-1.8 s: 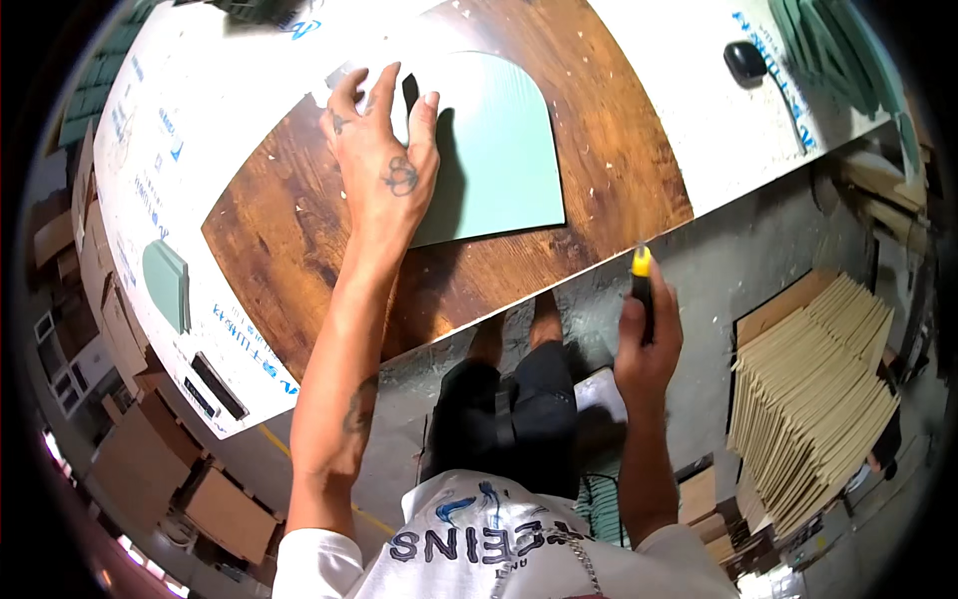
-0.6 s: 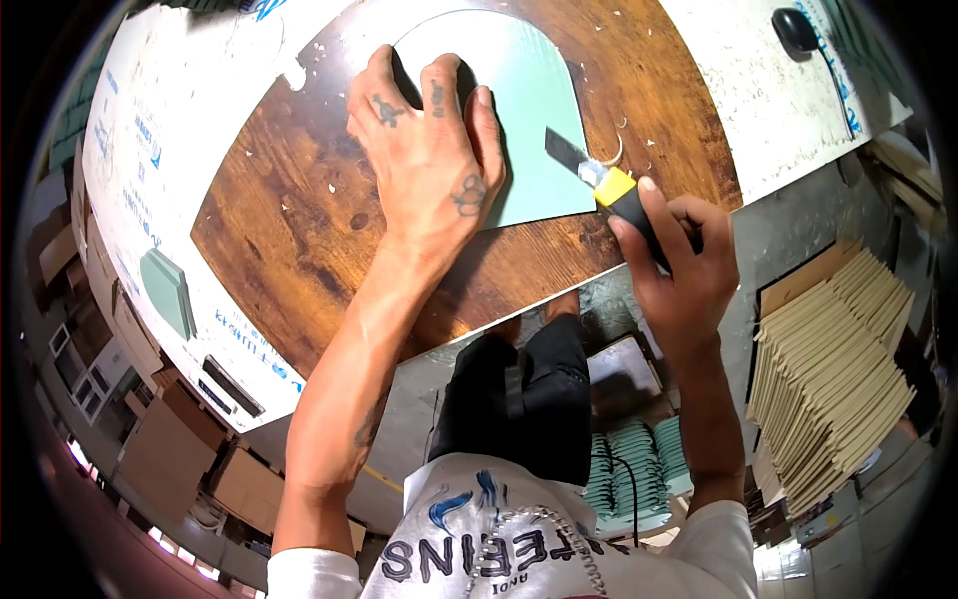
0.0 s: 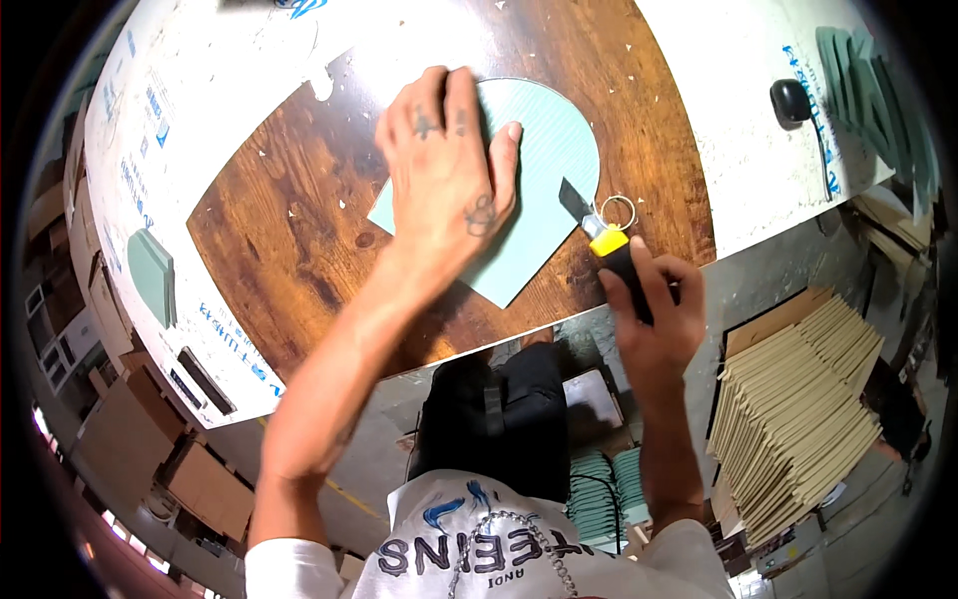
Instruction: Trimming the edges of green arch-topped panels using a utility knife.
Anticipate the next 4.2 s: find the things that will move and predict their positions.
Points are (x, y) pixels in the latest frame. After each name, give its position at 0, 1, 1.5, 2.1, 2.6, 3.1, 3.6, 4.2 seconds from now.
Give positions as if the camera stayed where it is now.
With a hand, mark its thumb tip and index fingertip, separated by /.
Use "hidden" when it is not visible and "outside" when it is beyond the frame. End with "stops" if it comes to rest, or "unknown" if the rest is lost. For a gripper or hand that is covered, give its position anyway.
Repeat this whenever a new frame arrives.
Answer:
yellow and black utility knife: (611, 246) (622, 124) (637, 237) (635, 155) (649, 225) (647, 183) (571, 63) (695, 112)
green arch-topped panel: (497, 183) (503, 183) (502, 189) (500, 185) (511, 166) (500, 162) (510, 164) (521, 172)
left hand: (512, 128)/(466, 73) (512, 130)/(474, 83) (497, 149)/(440, 110) (504, 146)/(462, 101) (505, 106)/(440, 79) (474, 108)/(447, 79) (493, 110)/(458, 77) (534, 118)/(533, 60)
right hand: (603, 279)/(630, 243) (635, 152)/(645, 105) (633, 278)/(656, 230) (647, 190)/(653, 134) (654, 260)/(667, 212) (655, 218)/(664, 168) (593, 86)/(583, 36) (672, 137)/(692, 101)

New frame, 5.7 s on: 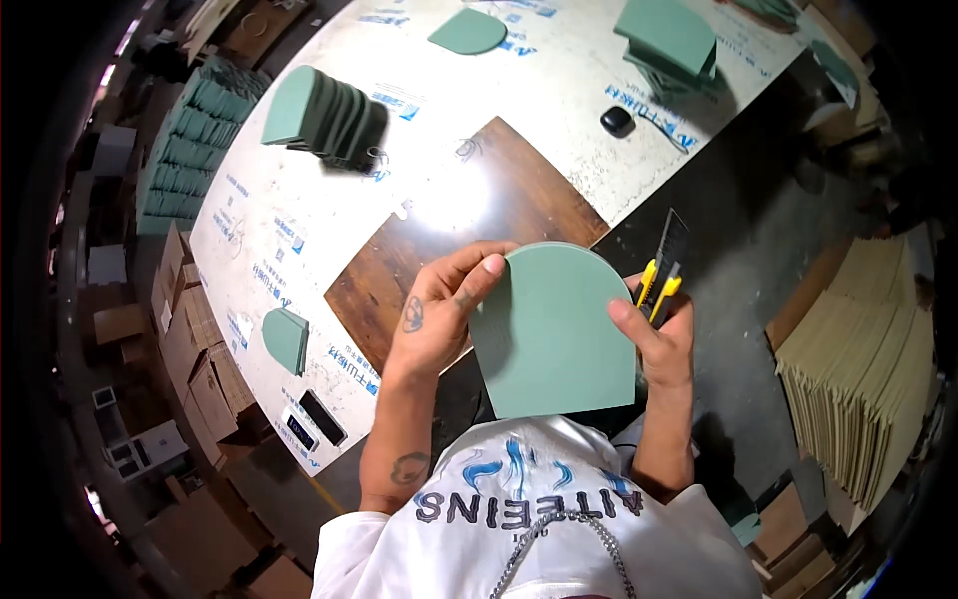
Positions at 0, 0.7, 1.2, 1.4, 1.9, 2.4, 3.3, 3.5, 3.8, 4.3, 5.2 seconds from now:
yellow and black utility knife: (659, 279) (814, 231) hidden hidden hidden (680, 233) (577, 118) (544, 59) (494, 18) outside (472, 35)
green arch-topped panel: (552, 329) (567, 263) (637, 247) (634, 266) (602, 261) (428, 300) (443, 115) (435, 70) (392, 43) (359, 6) (447, 98)
left hand: (495, 250)/(521, 258) (366, 347)/(405, 310) (380, 514)/(406, 466) (359, 532)/(385, 487) (349, 525)/(363, 477) (310, 411)/(360, 363) (373, 172)/(406, 173) (383, 112)/(411, 132) (354, 92)/(377, 100) (287, 82)/(313, 88) (365, 123)/(390, 135)
right hand: (613, 303)/(612, 290) (718, 230)/(715, 197) (905, 273)/(856, 226) (933, 340)/(866, 249) (904, 277)/(833, 212) (540, 286)/(530, 278) (553, 145)/(552, 161) (532, 77)/(531, 94) (480, 42)/(479, 51) (463, 4)/(453, 18) (462, 53)/(461, 74)

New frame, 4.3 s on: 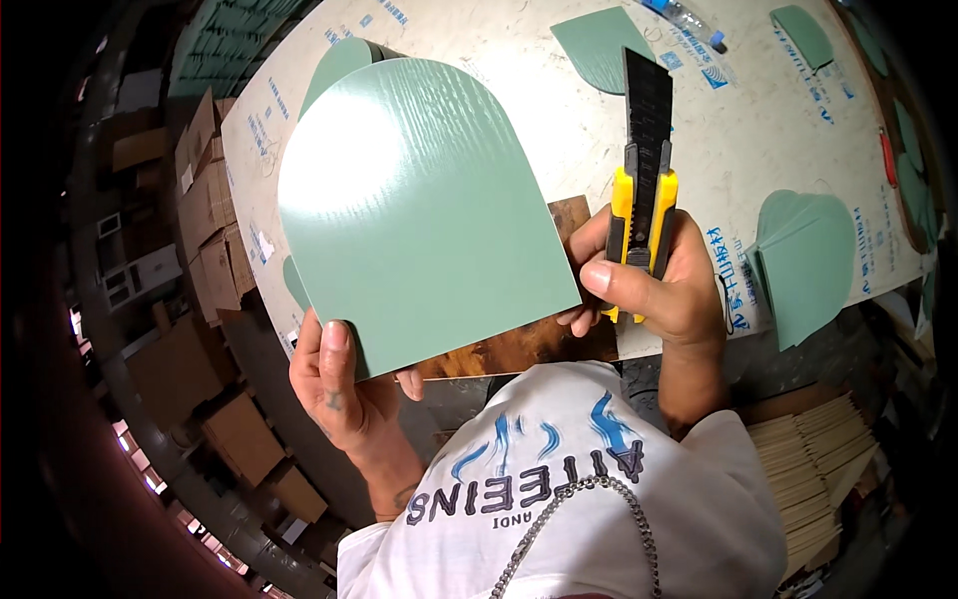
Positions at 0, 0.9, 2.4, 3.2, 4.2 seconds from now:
yellow and black utility knife: (642, 202) (597, 190) (619, 224) (566, 420) (537, 391)
green arch-topped panel: (422, 217) (516, 320) (510, 93) stops
green arch-topped panel: (332, 69) (332, 69) (303, 97) (515, 317) (519, 323)
left hand: (320, 328)/(353, 279) (417, 295)/(442, 304) (296, 138)/(298, 139) (524, 357)/(529, 366) (521, 298)/(516, 270)
right hand: (590, 270)/(569, 255) (564, 247)/(556, 225) (599, 218)/(599, 226) (569, 419)/(564, 406) (531, 403)/(547, 396)

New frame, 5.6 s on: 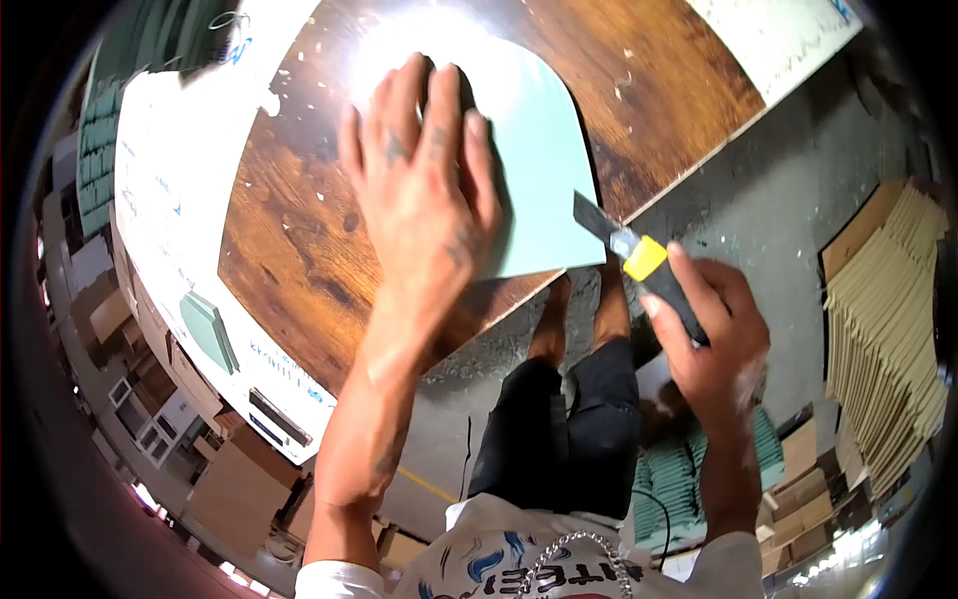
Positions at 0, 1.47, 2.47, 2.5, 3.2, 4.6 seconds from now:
yellow and black utility knife: (647, 262) (655, 258) (742, 259) (749, 265) (720, 282) (642, 222)
green arch-topped panel: (501, 162) (539, 168) (576, 171) (576, 170) (530, 252) (481, 154)
left hand: (476, 125)/(446, 69) (530, 292)/(484, 211) (542, 297)/(519, 219) (542, 298)/(517, 217) (442, 235)/(412, 184) (395, 192)/(410, 172)
right hand: (649, 304)/(672, 249) (636, 268)/(629, 270) (700, 266)/(708, 226) (708, 273)/(712, 228) (665, 303)/(645, 247) (607, 240)/(575, 194)

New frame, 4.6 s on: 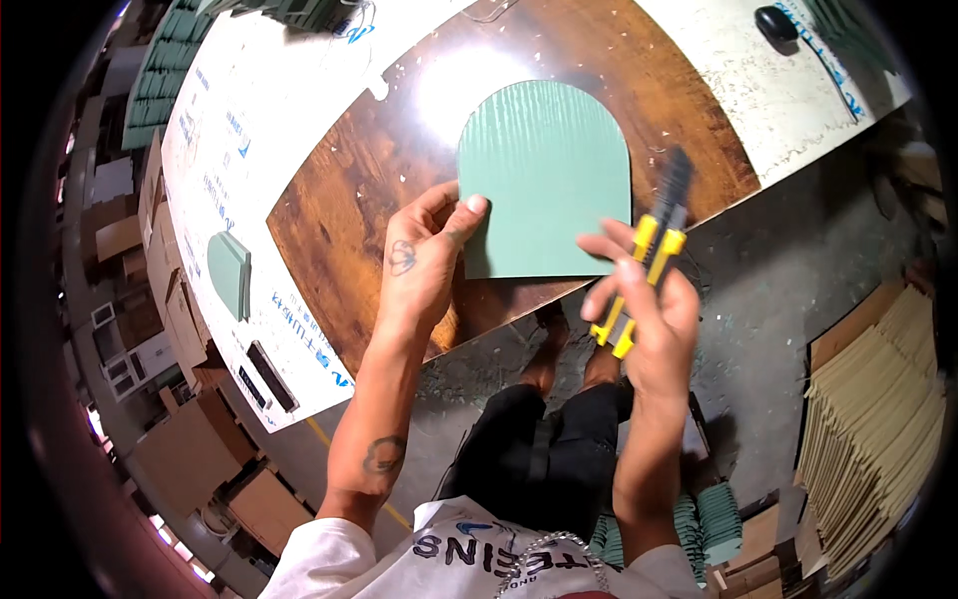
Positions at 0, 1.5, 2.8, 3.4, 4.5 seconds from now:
yellow and black utility knife: (650, 255) (635, 318) (698, 227) (663, 280) (624, 331)
green arch-topped panel: (545, 183) (550, 183) (532, 206) stops
left hand: (479, 191)/(486, 182) (534, 136)/(500, 98) (506, 215)/(459, 158) (500, 233)/(458, 177) (515, 175)/(481, 129)
right hand: (624, 260)/(605, 228) (629, 356)/(655, 313) (689, 255)/(713, 227) (647, 306)/(674, 278) (624, 366)/(646, 321)

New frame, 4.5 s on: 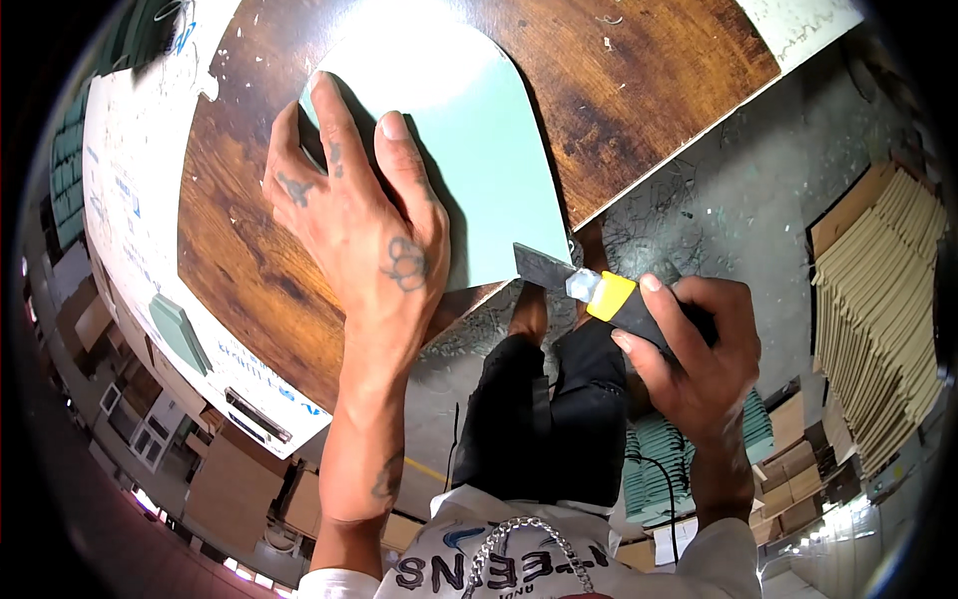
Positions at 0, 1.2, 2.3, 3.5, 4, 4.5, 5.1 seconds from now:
yellow and black utility knife: (614, 298) (608, 280) (623, 293) (608, 236) (605, 219) (621, 259) (615, 284)
green arch-topped panel: (443, 165) (435, 162) (448, 175) (450, 175) (446, 168) (474, 174) (481, 183)
left hand: (394, 126)/(330, 81) (382, 131)/(330, 86) (389, 131)/(336, 85) (398, 129)/(333, 79) (395, 134)/(333, 81) (434, 149)/(385, 83) (441, 149)/(394, 77)
right hand: (622, 340)/(644, 285) (617, 319)/(640, 262) (637, 334)/(651, 277) (641, 275)/(638, 216) (640, 258)/(634, 196) (627, 299)/(646, 233) (634, 320)/(648, 270)

